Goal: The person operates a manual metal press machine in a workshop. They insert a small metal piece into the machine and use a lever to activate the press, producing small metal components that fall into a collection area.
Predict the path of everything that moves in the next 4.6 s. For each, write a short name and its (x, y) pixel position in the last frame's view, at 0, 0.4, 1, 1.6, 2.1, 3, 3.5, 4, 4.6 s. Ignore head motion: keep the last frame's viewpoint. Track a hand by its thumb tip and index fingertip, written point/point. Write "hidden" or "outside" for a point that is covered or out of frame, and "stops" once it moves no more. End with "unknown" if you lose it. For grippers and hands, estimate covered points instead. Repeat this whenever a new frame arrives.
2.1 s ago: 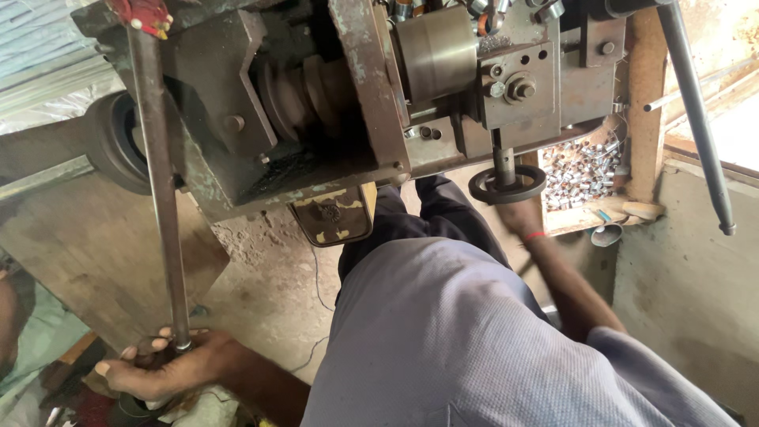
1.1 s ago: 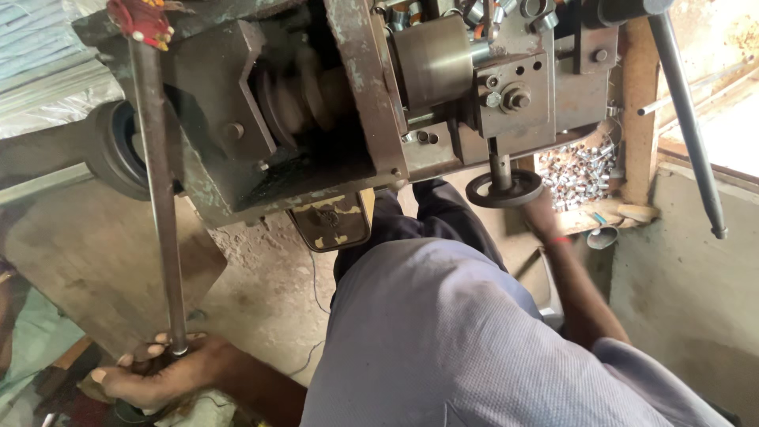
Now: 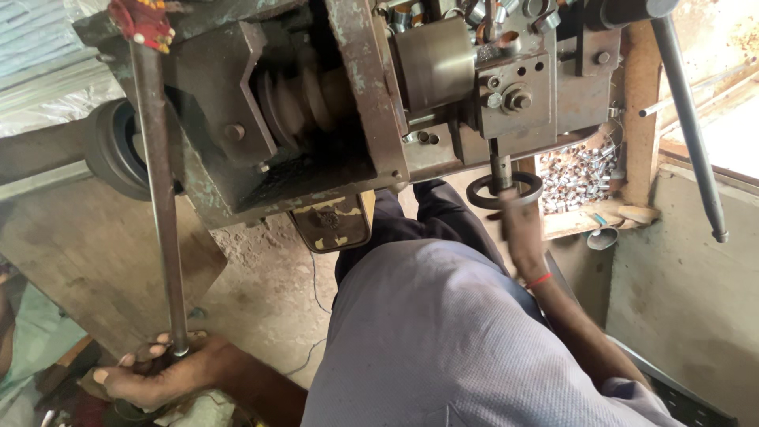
left hand: (150, 342)/(104, 375) (155, 342)/(102, 380) (154, 340)/(101, 377) (149, 338)/(95, 375) (140, 344)/(97, 376) (171, 340)/(114, 380) (138, 355)/(99, 373) (145, 348)/(102, 377) (142, 347)/(93, 380)
right hand: (510, 195)/(496, 218) (521, 206)/(512, 209) (487, 213)/(476, 221) (551, 180)/(520, 184) (561, 174)/(529, 200) (491, 199)/(483, 189) (515, 194)/(514, 187) (554, 182)/(517, 185) (531, 184)/(515, 214)

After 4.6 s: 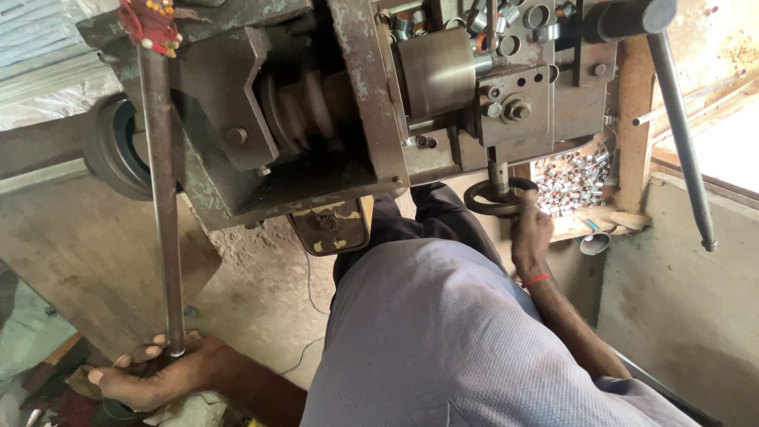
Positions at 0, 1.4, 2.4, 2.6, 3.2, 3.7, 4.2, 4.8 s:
long steel lever with red cloth: (164, 199) (182, 198) (170, 201) (166, 206) (168, 205) (164, 203) (177, 206) (162, 205)
left hand: (142, 346)/(92, 378) (163, 359)/(119, 373) (151, 339)/(96, 377) (157, 339)/(101, 379) (160, 337)/(103, 378) (154, 340)/(94, 377) (164, 346)/(110, 381) (152, 339)/(94, 378)
right hand: (533, 190)/(515, 219) (502, 199)/(507, 192) (557, 186)/(522, 191) (559, 184)/(527, 218) (546, 188)/(519, 200) (526, 212)/(515, 210) (491, 210)/(486, 208) (505, 205)/(496, 219)

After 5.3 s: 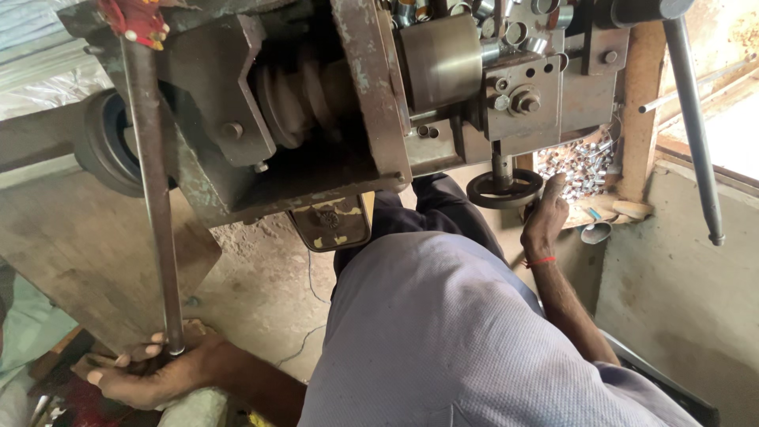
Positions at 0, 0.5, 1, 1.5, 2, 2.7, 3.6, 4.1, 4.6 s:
left hand: (153, 337)/(95, 379) (159, 335)/(100, 378) (161, 339)/(101, 386) (145, 337)/(94, 377) (150, 338)/(91, 381) (151, 336)/(95, 379) (175, 337)/(118, 385) (155, 339)/(99, 377) (149, 336)/(100, 372)
right hand: (564, 178)/(526, 202) (480, 202)/(482, 210) (476, 205)/(470, 203) (507, 209)/(494, 211) (543, 181)/(508, 193) (550, 177)/(519, 197) (508, 195)/(496, 185) (487, 192)/(484, 186) (560, 177)/(523, 183)

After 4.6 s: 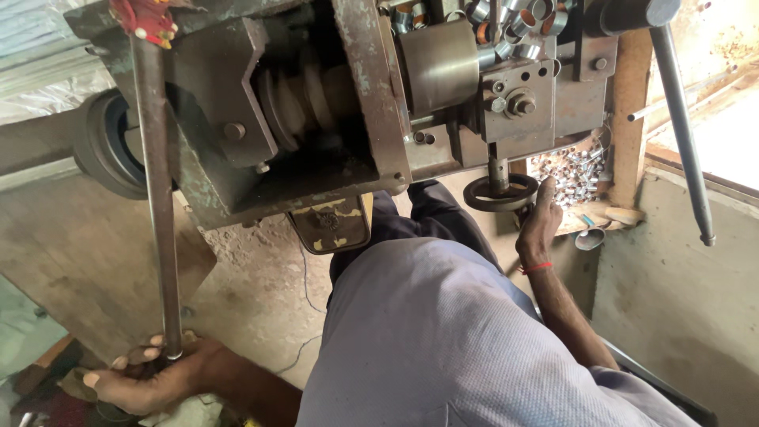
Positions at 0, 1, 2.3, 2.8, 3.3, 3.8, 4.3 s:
left hand: (146, 341)/(95, 378) (147, 344)/(90, 384) (151, 342)/(91, 383) (137, 352)/(85, 386) (154, 342)/(100, 385) (166, 342)/(114, 386) (145, 345)/(87, 386)
right hand: (553, 180)/(517, 188) (518, 194)/(511, 200) (543, 187)/(514, 190) (555, 176)/(522, 203) (476, 193)/(481, 198) (502, 200)/(495, 192) (513, 185)/(504, 187)

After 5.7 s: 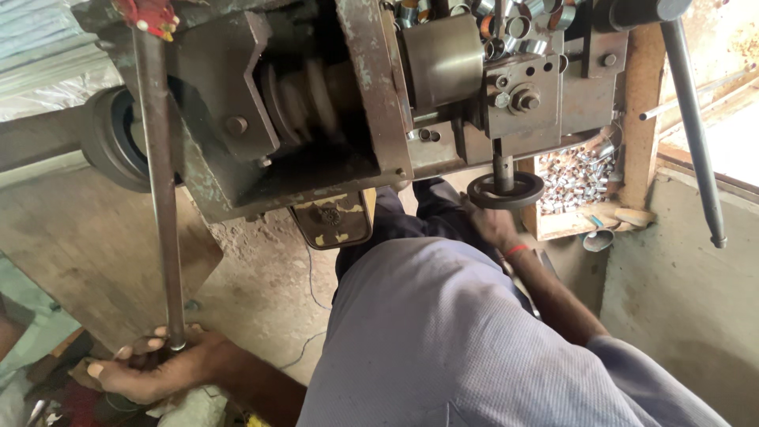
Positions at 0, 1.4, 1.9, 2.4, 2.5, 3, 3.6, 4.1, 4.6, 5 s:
right hand: (463, 199)/(466, 195) (537, 185)/(510, 192) (566, 180)/(529, 203) (472, 203)/(469, 207) (480, 196)/(478, 190) (500, 195)/(496, 191) (491, 191)/(489, 185) (561, 179)/(523, 188) (564, 172)/(536, 199) (502, 189)/(503, 186)

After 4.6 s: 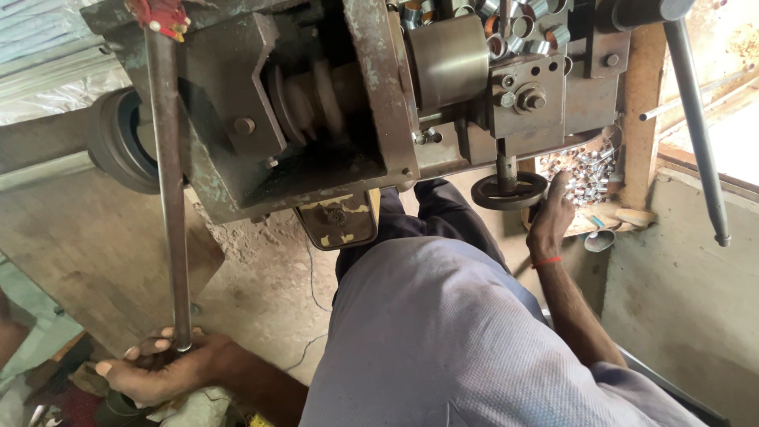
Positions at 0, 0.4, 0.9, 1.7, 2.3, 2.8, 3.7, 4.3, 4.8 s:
right hand: (567, 173)/(539, 201) (505, 191)/(506, 188) (512, 198)/(502, 190) (537, 185)/(512, 206) (570, 173)/(530, 197) (477, 198)/(479, 194) (507, 210)/(495, 212) (555, 179)/(522, 179) (565, 173)/(525, 184)

